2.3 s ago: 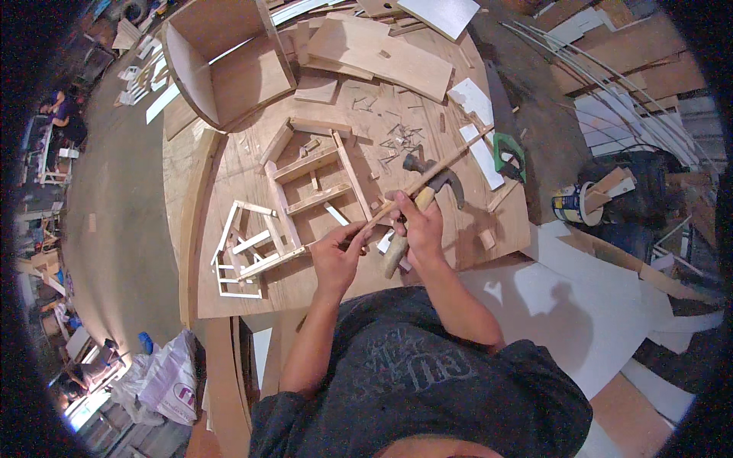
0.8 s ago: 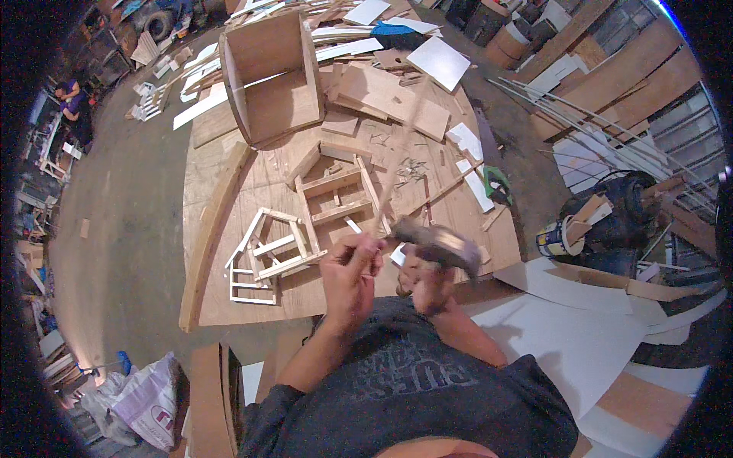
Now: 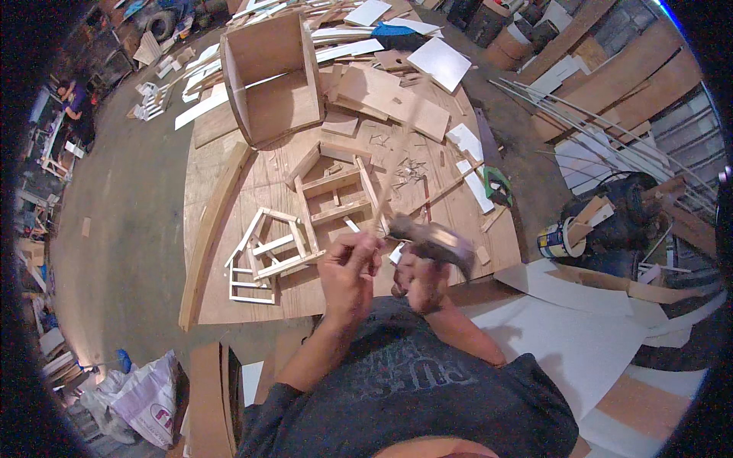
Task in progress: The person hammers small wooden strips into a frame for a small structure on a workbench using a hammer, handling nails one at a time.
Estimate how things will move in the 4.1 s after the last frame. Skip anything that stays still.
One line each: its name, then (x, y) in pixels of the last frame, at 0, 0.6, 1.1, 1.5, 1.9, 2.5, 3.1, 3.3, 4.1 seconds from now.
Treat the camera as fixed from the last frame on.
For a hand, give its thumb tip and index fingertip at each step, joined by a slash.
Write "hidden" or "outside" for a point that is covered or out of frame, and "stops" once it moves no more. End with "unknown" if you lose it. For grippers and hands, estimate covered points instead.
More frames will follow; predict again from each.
claw hammer with wooden handle: (428, 252) (423, 244) (425, 244) (446, 240) (458, 239) (443, 227) (431, 227) stops
thin wooden strip: (391, 180) (386, 171) (385, 174) (401, 172) (389, 201) (390, 230) (381, 225) (386, 224) (392, 247)
left hand: (364, 238)/(367, 235) (365, 234)/(369, 234) (365, 235)/(368, 233) (370, 236)/(367, 230) (365, 235)/(355, 224) (362, 226)/(360, 219) (373, 235)/(370, 212) (375, 229)/(376, 211) (367, 232)/(388, 215)
right hand: (418, 256)/(406, 251) (423, 253)/(404, 251) (421, 251)/(405, 251) (450, 249)/(423, 253) (454, 242)/(451, 224) (410, 239)/(427, 209) (398, 241)/(409, 221) (395, 242)/(407, 223) (390, 248)/(401, 217)

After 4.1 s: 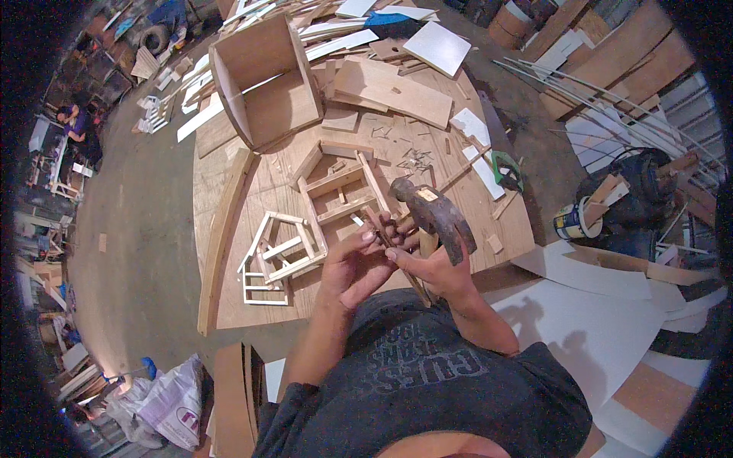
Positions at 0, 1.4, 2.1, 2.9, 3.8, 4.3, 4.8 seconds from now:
claw hammer with wooden handle: (432, 229) (428, 224) (420, 237) (362, 265) (363, 270) (367, 275) (369, 275)
thin wooden strip: (392, 248) (391, 255) (344, 245) (304, 255) (302, 270) (288, 266) (284, 264)
left hand: (365, 235)/(386, 216) (364, 237)/(371, 224) (334, 234)/(348, 229) (292, 253)/(310, 245) (290, 266)/(302, 265) (282, 264)/(293, 261) (284, 264)/(293, 266)
right hand: (390, 249)/(400, 217) (389, 255)/(403, 243) (426, 243)/(399, 236) (377, 260)/(351, 262) (371, 271)/(345, 265) (379, 269)/(349, 263) (364, 269)/(342, 272)

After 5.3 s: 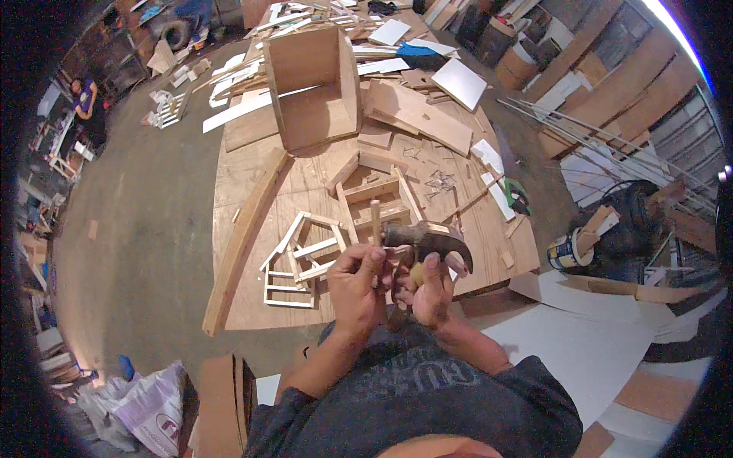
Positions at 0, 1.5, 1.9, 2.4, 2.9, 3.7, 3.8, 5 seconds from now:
claw hammer with wooden handle: (424, 259) (418, 264) (417, 261) (417, 264) (413, 273) (452, 247) (450, 249) (439, 250)
thin wooden strip: (378, 246) (363, 240) (358, 234) (363, 232) (374, 241) (394, 230) (395, 230) (361, 252)
left hand: (377, 250)/(383, 254) (356, 236)/(361, 238) (357, 241)/(355, 242) (360, 242)/(360, 245) (371, 249)/(366, 245) (390, 243)/(386, 229) (388, 243)/(385, 228) (344, 251)/(353, 233)
right hand: (438, 249)/(407, 253) (444, 234)/(403, 256) (434, 228)/(407, 249) (427, 235)/(410, 254) (419, 243)/(407, 262) (442, 253)/(438, 244) (439, 252)/(434, 248) (432, 244)/(426, 261)

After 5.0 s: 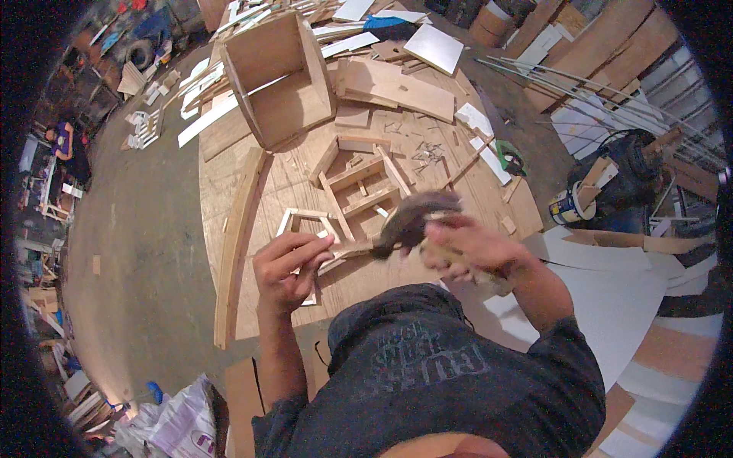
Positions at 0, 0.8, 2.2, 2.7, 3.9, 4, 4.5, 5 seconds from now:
claw hammer with wooden handle: (431, 235) (399, 252) (406, 271) (399, 271) (409, 256) (410, 258) (406, 262) (402, 268)
thin wooden strip: (347, 248) (377, 229) (382, 249) (374, 247) (384, 238) (385, 241) (379, 249) (381, 249)
left hand: (329, 250)/(335, 230) (371, 250)/(374, 217) (359, 280)/(377, 241) (348, 268)/(365, 243) (365, 266)/(378, 234) (365, 268)/(378, 234) (355, 278)/(371, 244) (356, 279)/(374, 244)
right hand: (421, 230)/(419, 247) (398, 265)/(402, 286) (408, 292)/(409, 297) (402, 285)/(402, 296) (413, 273)/(405, 271) (413, 277)/(405, 271) (411, 280)/(403, 272) (404, 289)/(385, 278)

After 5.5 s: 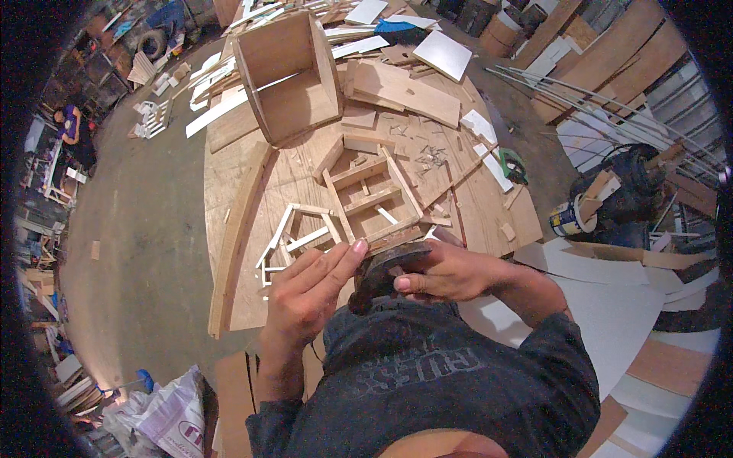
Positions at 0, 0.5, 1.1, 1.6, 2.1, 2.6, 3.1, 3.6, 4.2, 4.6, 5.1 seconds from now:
claw hammer with wooden handle: (391, 269) (383, 260) (391, 252) (391, 256) (379, 272) (382, 275) (389, 269) (430, 253) (473, 223) (485, 216) (485, 211)
thin wooden strip: (371, 244) (369, 234) (384, 227) (383, 231) (372, 245) (379, 253) (387, 246) (436, 230) (475, 203) (489, 195) (482, 195)
left hand: (340, 276)/(361, 241) (340, 265)/(356, 229) (359, 250)/(378, 222) (371, 240)/(373, 227) (357, 252)/(359, 243) (364, 257)/(367, 249) (373, 254)/(376, 244) (421, 231)/(425, 223) (466, 209)/(466, 202) (482, 202)/(483, 195) (475, 198)/(474, 191)
right hand: (395, 284)/(379, 279) (386, 271)/(391, 289) (397, 263)/(405, 286) (392, 264)/(403, 285) (373, 282)/(378, 291) (373, 289)/(366, 283) (390, 280)/(377, 272) (424, 262)/(422, 274) (477, 229)/(460, 229) (493, 227)/(483, 230) (483, 219)/(476, 218)

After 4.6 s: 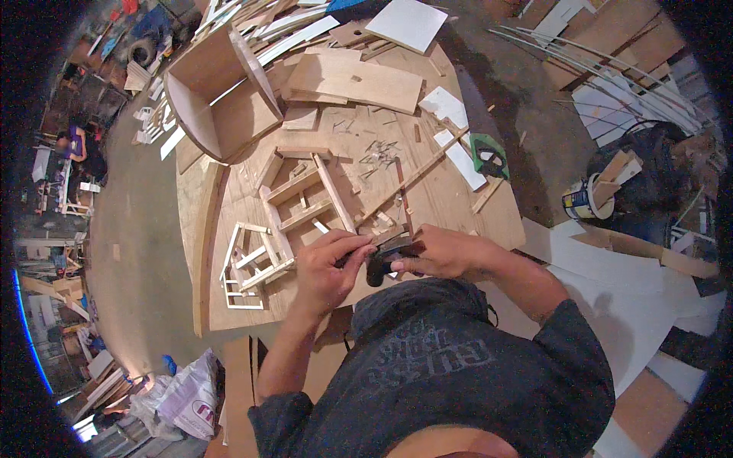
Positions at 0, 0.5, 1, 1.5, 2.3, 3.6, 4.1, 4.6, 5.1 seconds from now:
claw hammer with wooden handle: (393, 254) (390, 250) (410, 241) (425, 213) (420, 221) (402, 195) (412, 189) (409, 196) (425, 195)
thin wooden strip: (380, 238) (373, 237) (377, 238) (374, 221) (371, 234) (360, 212) (334, 199) (354, 197) (356, 184)
left hand: (368, 249)/(371, 240) (361, 243)/(362, 234) (366, 244)/(366, 236) (366, 234)/(365, 228) (360, 248)/(358, 240) (354, 218)/(357, 219) (336, 210)/(336, 206) (371, 208)/(362, 194) (373, 187)/(365, 187)
right hand: (394, 273)/(396, 267) (380, 263)/(378, 258) (391, 256)/(399, 241) (406, 228)/(436, 212) (402, 234)/(432, 221) (406, 213)/(416, 191) (415, 203)/(426, 186) (407, 210)/(420, 195) (419, 205)/(433, 197)

